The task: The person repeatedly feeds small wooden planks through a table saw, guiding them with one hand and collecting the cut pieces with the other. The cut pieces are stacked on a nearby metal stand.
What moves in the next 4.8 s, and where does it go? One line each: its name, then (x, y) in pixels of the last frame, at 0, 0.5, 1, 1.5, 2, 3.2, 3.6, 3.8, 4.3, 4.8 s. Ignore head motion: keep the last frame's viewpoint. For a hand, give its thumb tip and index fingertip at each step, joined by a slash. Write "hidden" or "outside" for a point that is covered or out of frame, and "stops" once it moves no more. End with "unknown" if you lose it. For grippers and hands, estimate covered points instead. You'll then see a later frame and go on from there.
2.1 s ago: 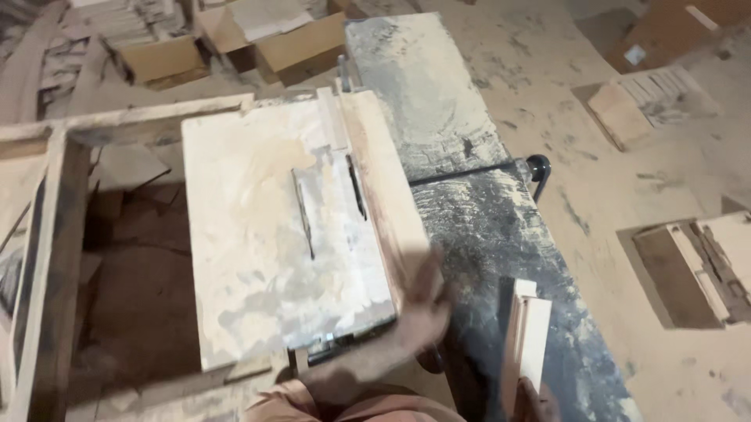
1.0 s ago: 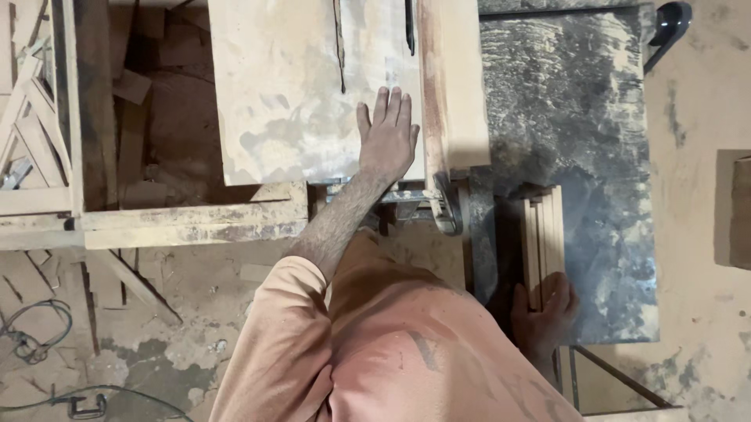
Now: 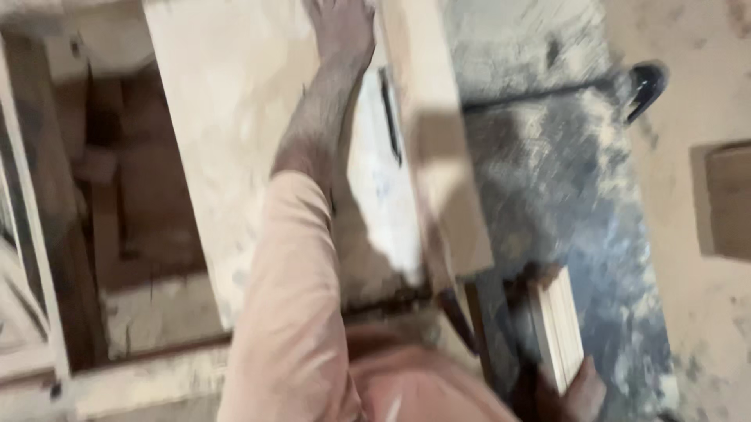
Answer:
bundle of thin wooden planks: (556, 328) (559, 306) (550, 313) (629, 301) (544, 317) (541, 327) (535, 318) (547, 303) (503, 314) (534, 322)
thin wooden plank: (381, 87) (367, 30) hidden hidden hidden hidden hidden hidden hidden hidden
thin wooden plank: hidden hidden hidden (434, 268) (394, 219) (377, 110) (374, 43) (357, 14) (357, 14) hidden
thin wooden plank: hidden hidden hidden hidden hidden hidden hidden hidden (483, 270) (398, 211)
right hand: (540, 367)/(588, 357) (550, 357)/(535, 330) (568, 365)/(542, 321) (613, 362)/(608, 331) (538, 354)/(565, 344) (529, 366)/(579, 358) (529, 354)/(568, 347) (532, 342)/(557, 333) (511, 355)/(487, 328) (527, 354)/(553, 350)

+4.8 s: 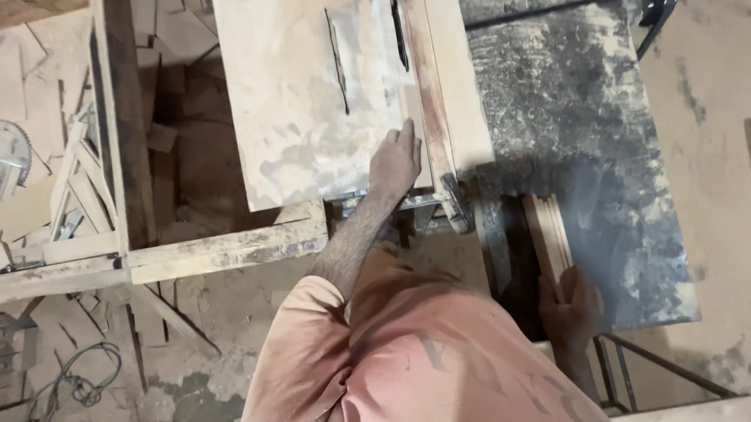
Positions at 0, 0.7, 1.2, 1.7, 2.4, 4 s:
bundle of thin wooden planks: (549, 246) (550, 247) (555, 261) (539, 232) (542, 222) (521, 206)
thin wooden plank: (413, 127) (402, 63) (399, 16) outside hidden hidden
thin wooden plank: hidden hidden hidden hidden (410, 116) outside
left hand: (416, 144)/(405, 120) (407, 85)/(396, 56) unknown
right hand: (541, 278)/(568, 273) (542, 278)/(574, 264) (543, 289)/(577, 276) (543, 281)/(525, 261) (534, 255)/(559, 243) (540, 255)/(534, 230)

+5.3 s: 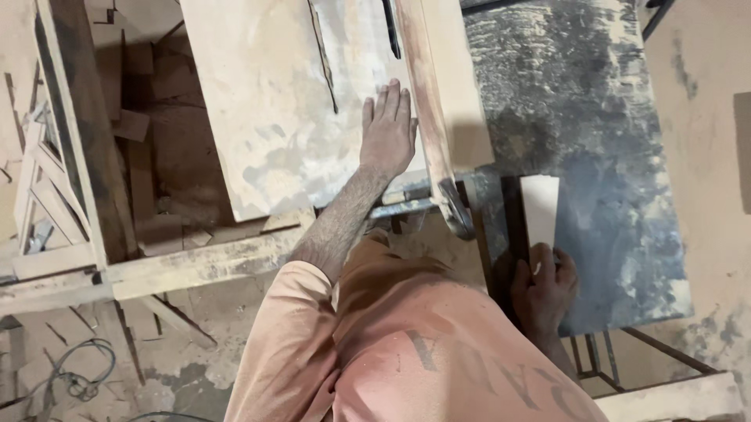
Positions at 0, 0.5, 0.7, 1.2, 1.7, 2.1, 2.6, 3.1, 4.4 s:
bundle of thin wooden planks: (540, 220) (541, 235) (541, 239) (506, 192) (501, 193) (531, 232) (533, 241) (545, 234) (512, 228)
thin wooden plank: (406, 117) (387, 28) (382, 3) outside hidden hidden hidden hidden hidden
thin wooden plank: hidden hidden hidden hidden (401, 130) (404, 123) (385, 42) outside hidden
left hand: (413, 120)/(402, 89) (395, 37)/(385, 6) unknown
right hand: (522, 263)/(540, 246) (528, 272)/(550, 260) (532, 278)/(551, 265) (510, 245)/(514, 222) (509, 233)/(511, 215) (527, 275)/(543, 262) (529, 277)/(546, 265) (537, 269)/(558, 257) (516, 268)/(523, 259)

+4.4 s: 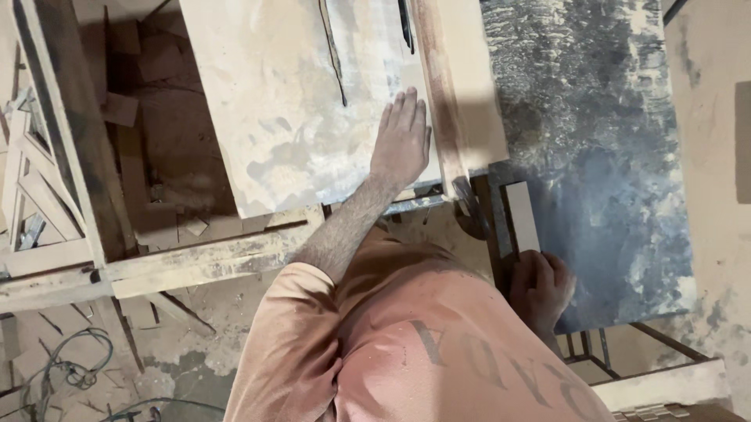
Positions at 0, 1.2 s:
bundle of thin wooden planks: (520, 223) (527, 185)
thin wooden plank: (420, 129) outside
left hand: (426, 127)/(416, 100) outside
right hand: (523, 262)/(530, 254) (530, 232)/(543, 214)

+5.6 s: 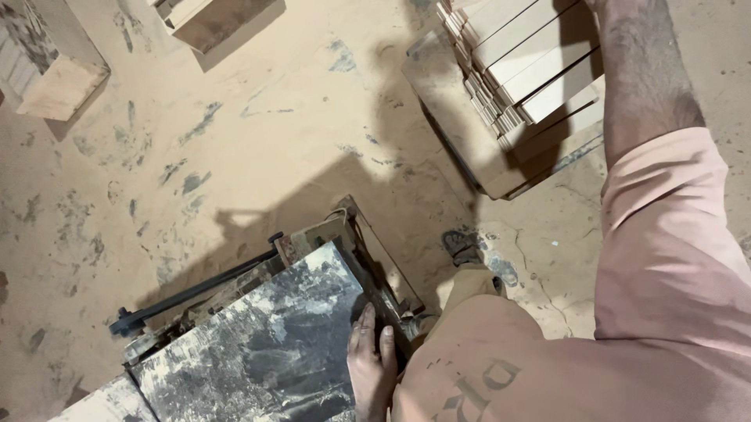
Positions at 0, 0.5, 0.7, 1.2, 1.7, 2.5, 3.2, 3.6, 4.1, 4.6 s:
thick bundle of wooden planks: hidden hidden hidden hidden outside outside (445, 110) (343, 322) (329, 319) (316, 333)
thin wooden plank: hidden hidden hidden hidden hidden hidden hidden hidden (310, 411) outside
left hand: (386, 327)/(370, 307) (387, 324)/(374, 304) (386, 320)/(373, 300) (387, 314)/(375, 295) (389, 318)/(378, 300) (388, 314)/(376, 296) (365, 307)/(356, 286) (325, 346)/(324, 323) outside outside

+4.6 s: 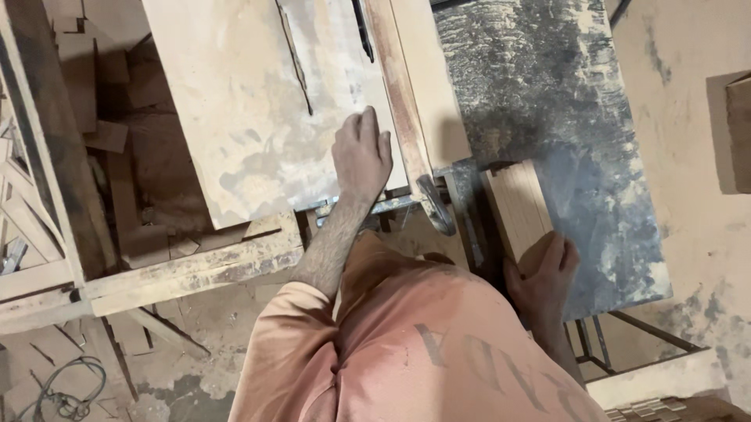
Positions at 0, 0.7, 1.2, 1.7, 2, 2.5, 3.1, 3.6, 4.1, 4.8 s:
thick bundle of wooden planks: (521, 217) (521, 229) (522, 236) (535, 221) (531, 226) (535, 206) (527, 220) (533, 230) (527, 219) (533, 220)
thin wooden plank: (383, 131) (372, 66) (355, 13) outside outside hidden hidden hidden hidden hidden
thin wooden plank: hidden hidden hidden hidden (514, 172) (388, 160) (381, 125) (359, 30) (353, 2) outside
left hand: (387, 134)/(371, 107) (376, 74)/(366, 45) unknown
right hand: (509, 262)/(557, 233) (511, 271)/(558, 246) (511, 280)/(557, 250) (525, 273)/(522, 254) (531, 285)/(509, 253) (518, 255)/(535, 228) (513, 263)/(563, 243) (519, 272)/(568, 250) (513, 264)/(560, 246) (539, 279)/(514, 242)

